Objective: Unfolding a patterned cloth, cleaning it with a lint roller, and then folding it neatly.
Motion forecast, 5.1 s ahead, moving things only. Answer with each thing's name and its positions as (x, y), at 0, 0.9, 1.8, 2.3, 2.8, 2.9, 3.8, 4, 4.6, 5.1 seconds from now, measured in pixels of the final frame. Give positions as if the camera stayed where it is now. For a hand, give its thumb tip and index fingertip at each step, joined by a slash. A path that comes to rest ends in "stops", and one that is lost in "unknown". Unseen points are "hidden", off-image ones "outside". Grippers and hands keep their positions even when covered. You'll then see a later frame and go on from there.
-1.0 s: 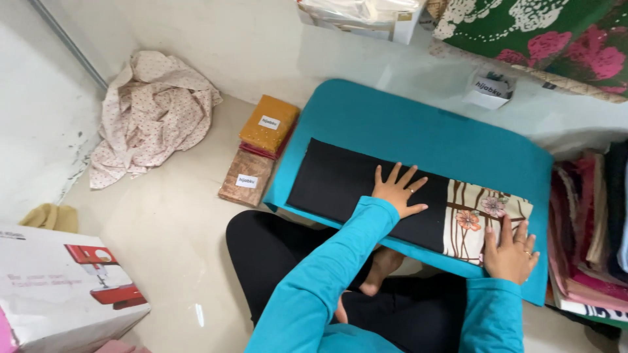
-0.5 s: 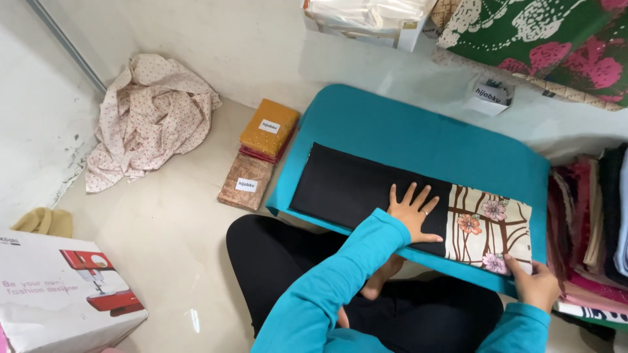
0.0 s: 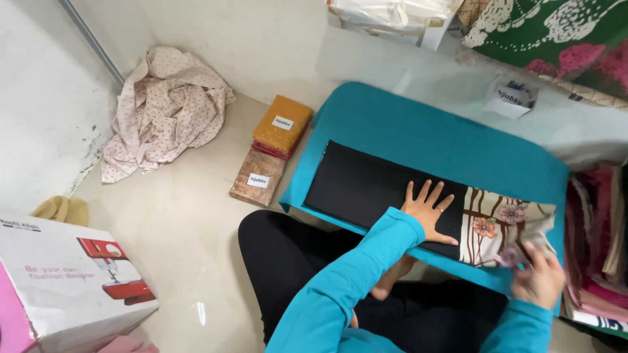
black and cream floral cloth: (430, 206) (383, 190) (382, 192) (376, 190) (375, 189) (371, 186) (379, 188) (380, 188) (373, 187) (375, 189)
left hand: (453, 244)/(450, 195) (373, 163)/(380, 163) (348, 173)/(344, 154) (342, 166)/(338, 149) (339, 162)/(343, 136) (335, 162)/(343, 140) (381, 186)/(385, 160) (396, 195)/(388, 170) (377, 192)/(364, 160) (388, 184)/(380, 151)
right hand: (533, 245)/(537, 244) (430, 154)/(422, 149) (412, 230)/(429, 188) (409, 232)/(429, 210) (406, 195)/(414, 176) (382, 177)/(388, 154) (443, 220)/(448, 213) (430, 222)/(436, 217) (436, 257)/(435, 257) (417, 234)/(420, 237)

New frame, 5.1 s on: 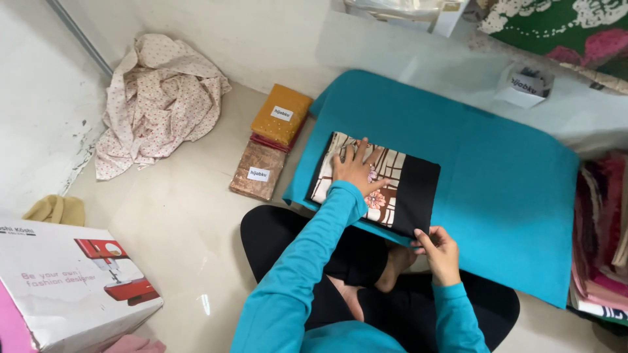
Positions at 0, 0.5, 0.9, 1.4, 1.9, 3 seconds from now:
black and cream floral cloth: (374, 185) (366, 173) (352, 164) (348, 170) (345, 169) (401, 196)
left hand: (388, 180)/(379, 146) (392, 179)/(384, 156) (338, 153)/(337, 147) (335, 156)/(330, 142) (325, 186)/(315, 164) (396, 177)/(402, 167)
right hand: (418, 231)/(421, 234) (391, 203)/(400, 203) (322, 198)/(327, 190) (332, 171)/(336, 145) (327, 176)/(336, 144) (420, 197)/(420, 185)

